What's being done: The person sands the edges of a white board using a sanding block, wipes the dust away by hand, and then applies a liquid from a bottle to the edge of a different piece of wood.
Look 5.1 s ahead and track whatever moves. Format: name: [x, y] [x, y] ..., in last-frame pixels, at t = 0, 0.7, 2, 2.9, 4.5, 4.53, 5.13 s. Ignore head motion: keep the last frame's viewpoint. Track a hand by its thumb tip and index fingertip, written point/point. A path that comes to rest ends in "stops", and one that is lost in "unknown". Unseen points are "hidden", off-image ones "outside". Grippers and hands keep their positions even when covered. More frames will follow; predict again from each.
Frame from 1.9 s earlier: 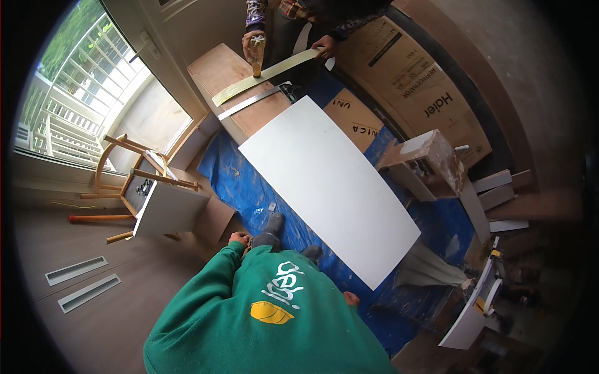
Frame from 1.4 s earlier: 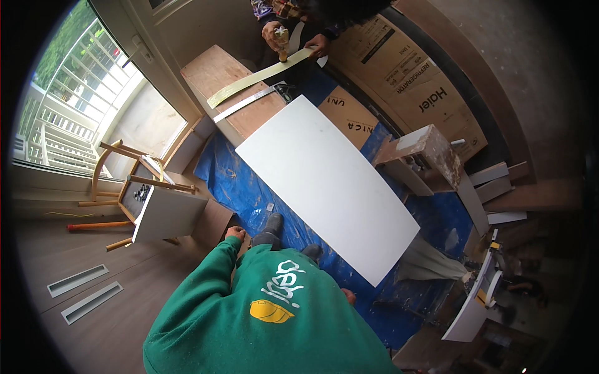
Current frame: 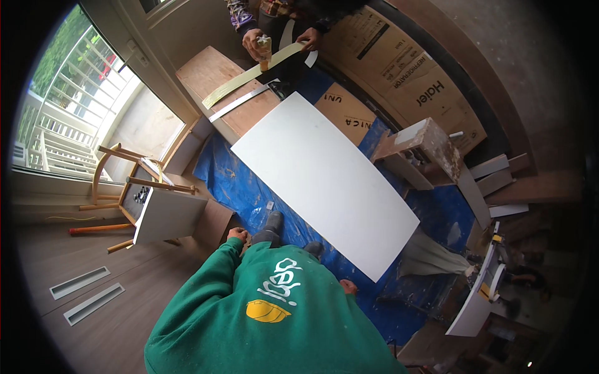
plastic bottle of amber glue: [264, 52] [264, 52] [264, 52] [264, 52] [227, 146] [226, 147] [234, 181]
left hand: [246, 232]/[246, 233] [248, 229]/[248, 229] [223, 151]/[223, 147] [202, 81]/[172, 86] [240, 152]/[233, 156] [239, 152]/[232, 157] [239, 185]/[237, 185]
right hand: [342, 282]/[342, 281] [341, 276]/[341, 276] [334, 274]/[335, 274] [336, 282]/[336, 283] [252, 137]/[260, 115] [251, 136]/[259, 114] [257, 139]/[269, 119]

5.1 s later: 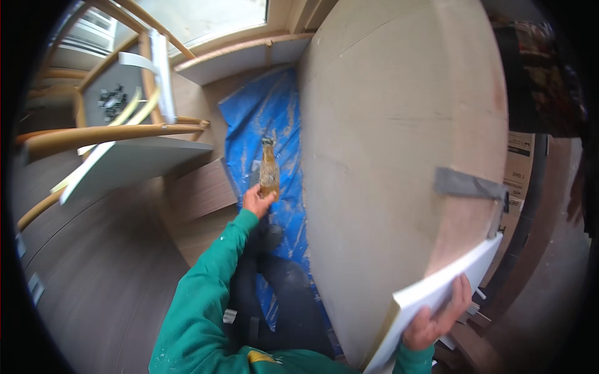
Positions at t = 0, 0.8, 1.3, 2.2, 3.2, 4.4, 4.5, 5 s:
plastic bottle of amber glue: [269, 172] outside outside outside outside outside outside outside
left hand: [274, 193]/[271, 186] outside outside outside outside outside outside outside
right hand: [426, 307]/[458, 278] outside outside outside outside outside outside outside

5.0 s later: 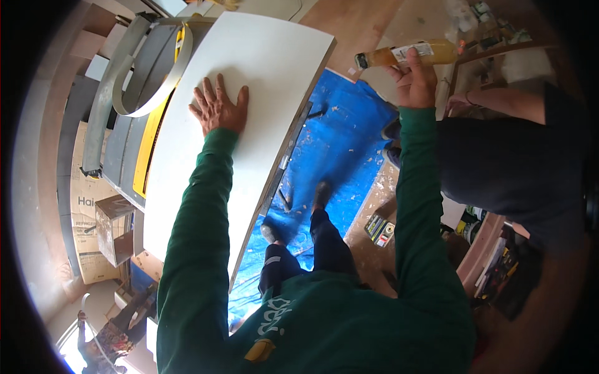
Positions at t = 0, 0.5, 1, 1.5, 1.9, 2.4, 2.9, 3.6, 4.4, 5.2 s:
plastic bottle of amber glue: [410, 54] [396, 41] [397, 14] [388, 42] [386, 56] [380, 54] [380, 54] [382, 50] [377, 56] [376, 66]
right hand: [412, 54]/[410, 44] [399, 37]/[401, 27] [400, 11]/[397, 7] [380, 38]/[391, 32] [379, 51]/[398, 53] [365, 48]/[390, 48] [369, 48]/[391, 50] [371, 42]/[393, 45] [369, 49]/[394, 54] [361, 61]/[378, 60]

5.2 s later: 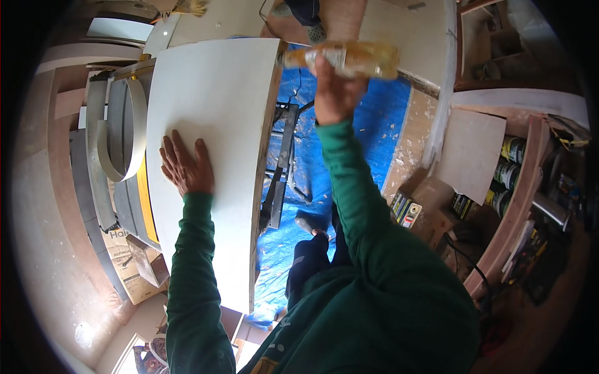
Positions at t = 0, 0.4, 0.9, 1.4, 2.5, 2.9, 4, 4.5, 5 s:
plastic bottle of amber glue: [342, 59] [344, 45] [340, 53] [331, 80] [340, 69] [339, 72] [343, 75] [338, 69] [342, 39]
right hand: [319, 61]/[342, 50] [322, 48]/[346, 40] [313, 58]/[340, 41] [306, 83]/[330, 68] [318, 69]/[335, 59] [312, 83]/[332, 70] [316, 77]/[336, 65] [315, 67]/[340, 56] [321, 38]/[353, 28]

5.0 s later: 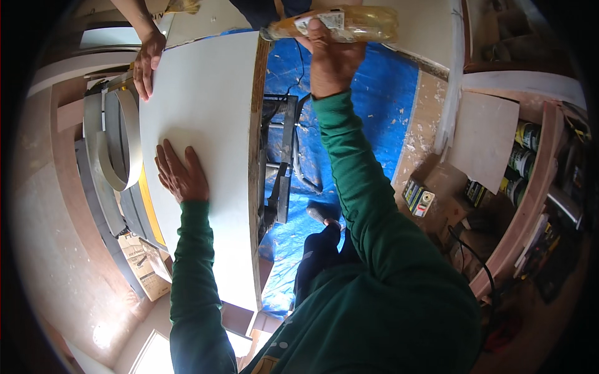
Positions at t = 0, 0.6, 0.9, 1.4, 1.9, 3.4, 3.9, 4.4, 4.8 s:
plastic bottle of amber glue: [332, 25] [330, 97] [320, 114] [330, 94] [312, 151] [334, 87] [332, 104] [330, 103] [314, 171]
right hand: [307, 27]/[343, 12] [301, 99]/[312, 92] [287, 123]/[312, 101] [301, 98]/[319, 82] [285, 158]/[307, 138] [307, 89]/[324, 77] [307, 106]/[328, 93] [310, 101]/[332, 86] [282, 178]/[314, 150]

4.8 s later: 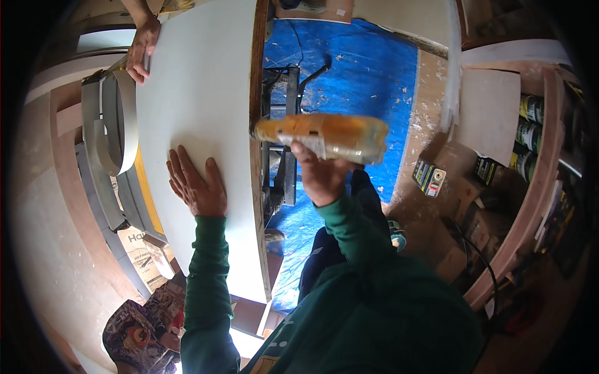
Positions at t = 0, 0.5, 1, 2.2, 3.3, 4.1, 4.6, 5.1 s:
plastic bottle of amber glue: [323, 137] [323, 147] [318, 105] [343, 149] [318, 144] [309, 186] [322, 135] [318, 120]
right hand: [288, 145]/[322, 114] [311, 152]/[320, 126] [291, 103]/[303, 91] [324, 158]/[338, 139] [291, 153]/[313, 131] [286, 192]/[311, 164] [290, 146]/[312, 125] [290, 126]/[309, 108]

